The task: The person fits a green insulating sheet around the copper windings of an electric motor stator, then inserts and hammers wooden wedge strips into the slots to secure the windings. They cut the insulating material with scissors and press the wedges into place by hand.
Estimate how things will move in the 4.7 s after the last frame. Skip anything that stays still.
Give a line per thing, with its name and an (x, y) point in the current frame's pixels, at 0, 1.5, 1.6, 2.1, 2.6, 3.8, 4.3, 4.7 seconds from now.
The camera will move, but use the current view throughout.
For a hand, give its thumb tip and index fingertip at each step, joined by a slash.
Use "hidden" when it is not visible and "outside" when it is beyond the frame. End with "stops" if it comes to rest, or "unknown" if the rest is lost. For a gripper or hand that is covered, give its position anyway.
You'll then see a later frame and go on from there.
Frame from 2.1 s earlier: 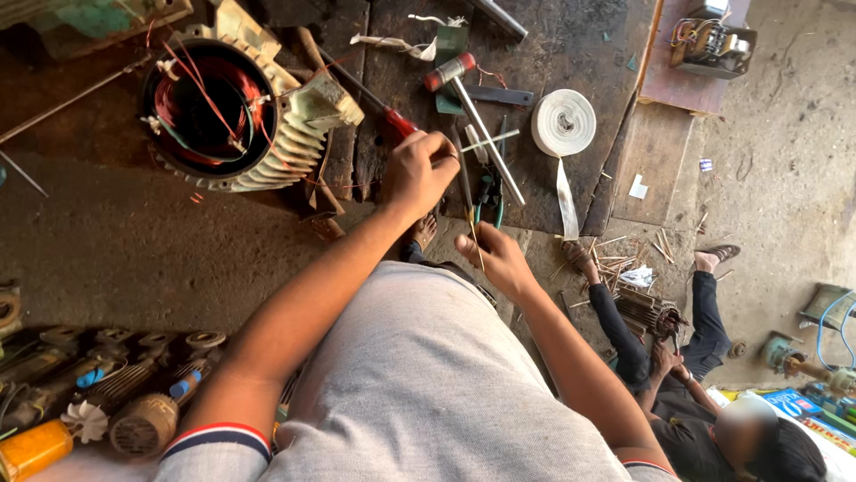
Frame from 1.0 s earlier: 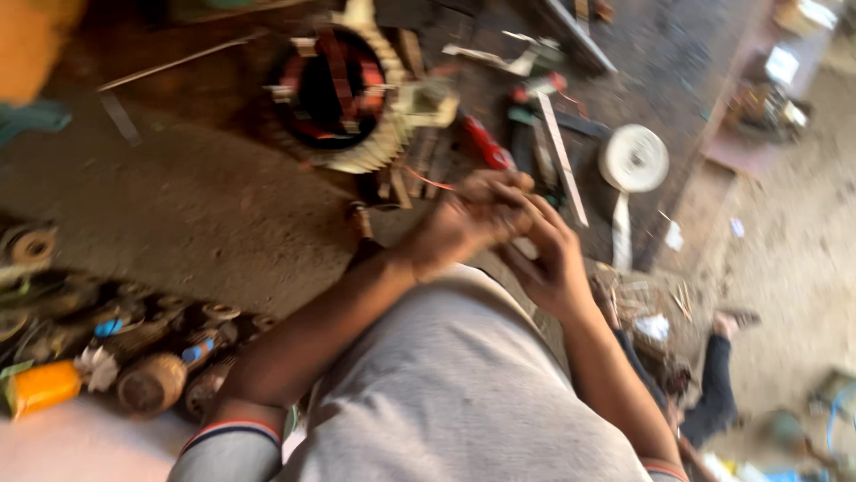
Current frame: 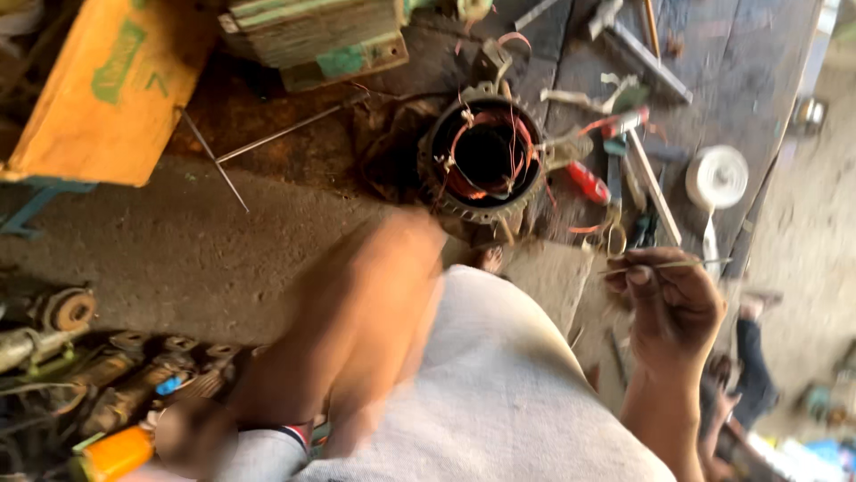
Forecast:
pale insulating sleeve piece: (665, 266) (697, 321) (695, 322) (682, 317) (630, 298) (459, 210) (467, 205) (480, 196)
left hand: (401, 290)/(401, 309) (578, 295)/(582, 278) (579, 295)/(583, 278) (582, 292)/(582, 277) (537, 268)/(536, 243) (460, 214)/(460, 202) (468, 209)/(470, 191) (503, 214)/(494, 204)
right hand: (638, 267)/(637, 260) (626, 302)/(662, 295) (626, 305)/(664, 298) (615, 300)/(645, 291) (569, 287)/(590, 280) (497, 333)/(500, 310) (591, 259)/(600, 233) (567, 231)/(566, 215)

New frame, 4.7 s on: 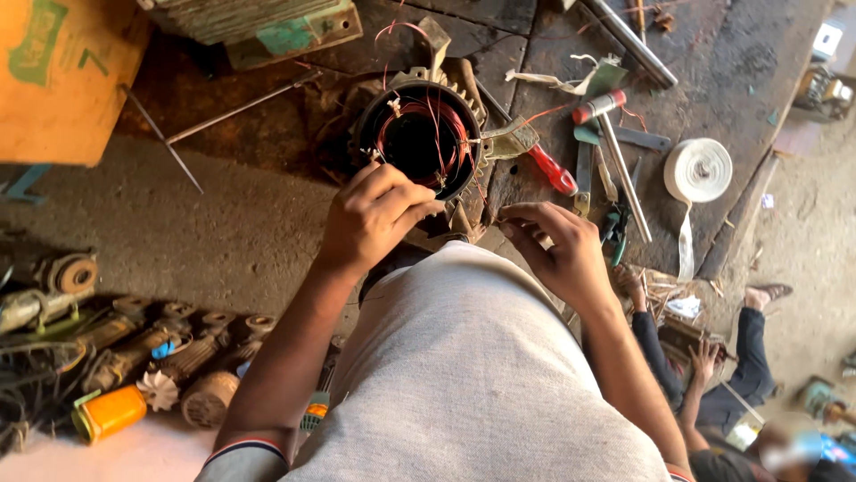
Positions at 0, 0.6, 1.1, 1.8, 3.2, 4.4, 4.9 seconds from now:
brass-handled scissors: (583, 191) (583, 191) (583, 191) (583, 191) (583, 191) (583, 191) (596, 204)
cream insulating sleeve piece: hidden hidden hidden hidden (45, 73) hidden (653, 215)
left hand: (436, 210)/(426, 199) (437, 199)/(425, 191) (405, 227)/(393, 209) (340, 215)/(337, 200) outside (470, 280)/(490, 270) (595, 224)/(590, 216)
right hand: (508, 229)/(508, 212) (453, 212)/(442, 216) (514, 215)/(504, 208) (617, 156)/(612, 144) unknown

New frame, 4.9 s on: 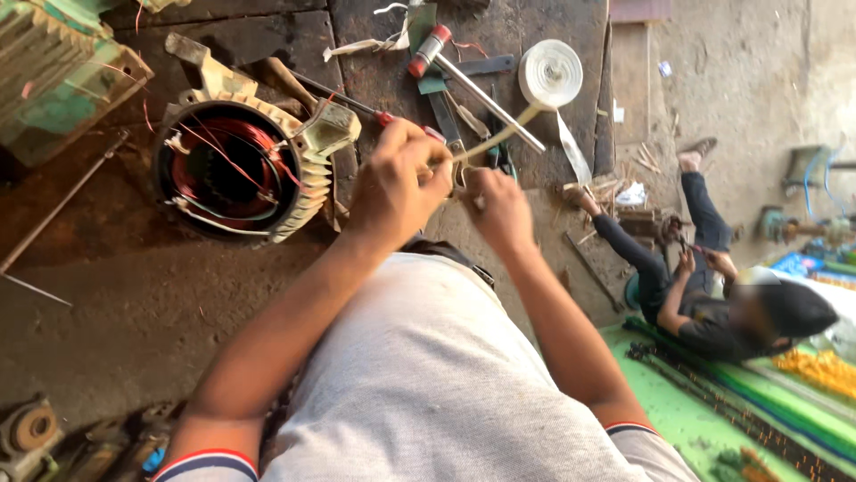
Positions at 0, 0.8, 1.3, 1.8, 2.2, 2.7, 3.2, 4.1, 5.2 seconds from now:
brass-handled scissors: (455, 147) (503, 155) (488, 139) stops
cream insulating sleeve piece: (495, 138) (454, 124) (507, 154) (574, 125) (625, 148) (611, 146) (594, 151) (587, 159) (447, 152)
left hand: (447, 169)/(440, 164) (468, 121)/(459, 118) (528, 185)/(526, 184) (345, 201)/(363, 179) (493, 201)/(498, 185) (518, 210)/(525, 189) (512, 209)/(515, 192) (515, 206)/(512, 190) (443, 196)/(428, 149)
right hand: (461, 187)/(473, 177) (487, 198)/(490, 215) (512, 177)/(493, 160) (579, 143)/(568, 145) (614, 161)/(613, 145) (603, 163)/(601, 143) (575, 170)/(573, 159) (563, 178)/(566, 164) (436, 164)/(437, 146)

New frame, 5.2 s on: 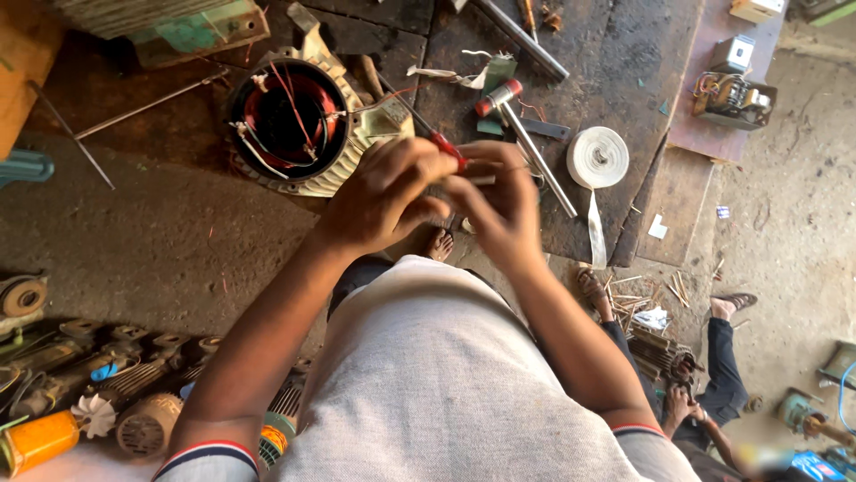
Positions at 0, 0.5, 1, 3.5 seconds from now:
cream insulating sleeve piece: (468, 181) (340, 154) (365, 138) (365, 138)
yellow cardboard box: (24, 67) (24, 67) (24, 67) outside
left hand: (443, 208)/(446, 164) (331, 133)/(334, 139) (343, 265)/(336, 252) outside
right hand: (451, 182)/(458, 168) (433, 295)/(435, 275) (485, 215)/(496, 204) (187, 164)/(209, 153)

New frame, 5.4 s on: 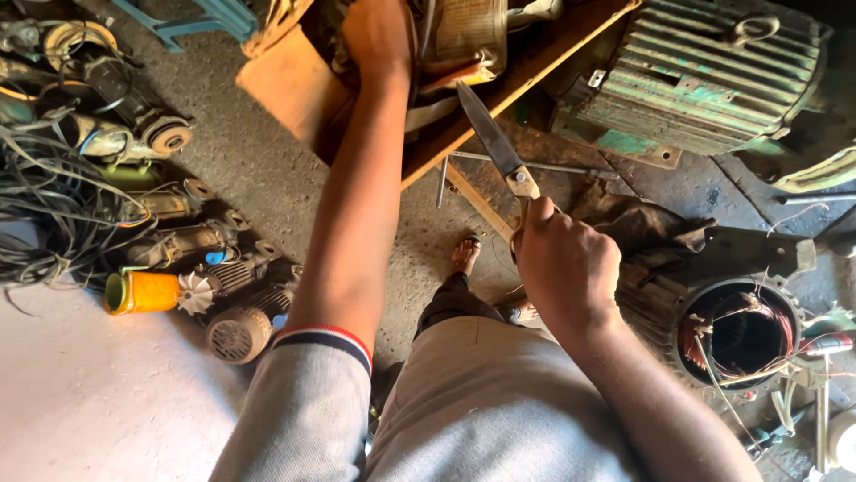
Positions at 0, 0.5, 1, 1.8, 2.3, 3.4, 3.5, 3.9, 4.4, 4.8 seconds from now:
brass-handled scissors: (515, 174) (520, 180) (509, 171) (739, 318) outside outside outside (757, 452) (763, 418) (763, 418)
short yellowish sleeve piece: hidden hidden hidden (699, 163) outside (844, 448) (843, 456) (850, 474) outside outside
right hand: (525, 223)/(548, 235) (525, 228)/(548, 235) (530, 221)/(543, 230) (681, 378)/(662, 346) outside outside outside outside/(719, 479) outside outside

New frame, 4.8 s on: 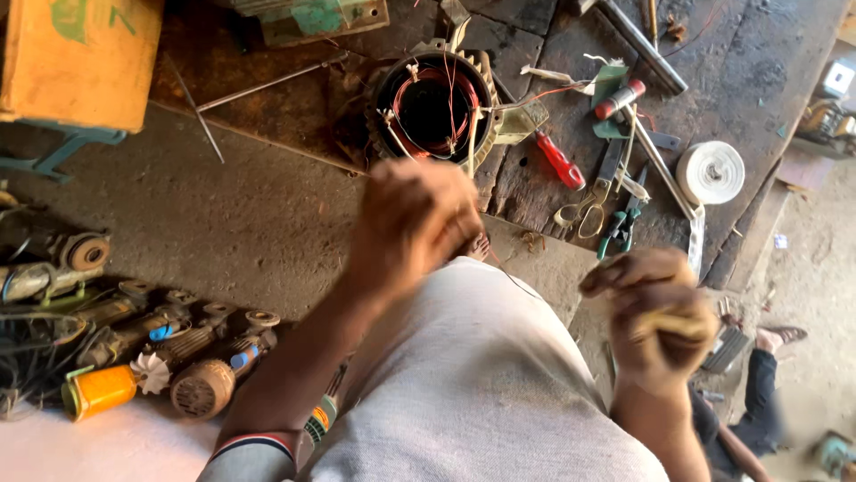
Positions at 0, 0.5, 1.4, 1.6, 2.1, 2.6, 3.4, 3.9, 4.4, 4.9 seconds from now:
short yellowish sleeve piece: (665, 323) (598, 252) (435, 234) (431, 215) (399, 160) (378, 155) (409, 155) (408, 141) stops
long beige sleeve strip: (665, 170) (665, 170) (665, 170) (665, 170) (665, 170) (665, 170) (665, 170) (664, 143) (718, 123) (774, 198)
left hand: (484, 230)/(477, 200) (479, 210)/(483, 193) (415, 236)/(419, 188) (396, 187)/(393, 157) (409, 175)/(404, 150) (401, 171)/(397, 147) (418, 163)/(406, 138) (484, 241)/(499, 210) (531, 209)/(584, 168) (483, 192)/(471, 178)
right hand: (627, 323)/(621, 306) (583, 256)/(591, 243) (440, 243)/(450, 232) (437, 231)/(442, 216) (418, 174)/(424, 163) (404, 181)/(416, 169) (672, 148)/(669, 139) (649, 146)/(657, 127) (745, 123)/(744, 125) (689, 244)/(691, 205)

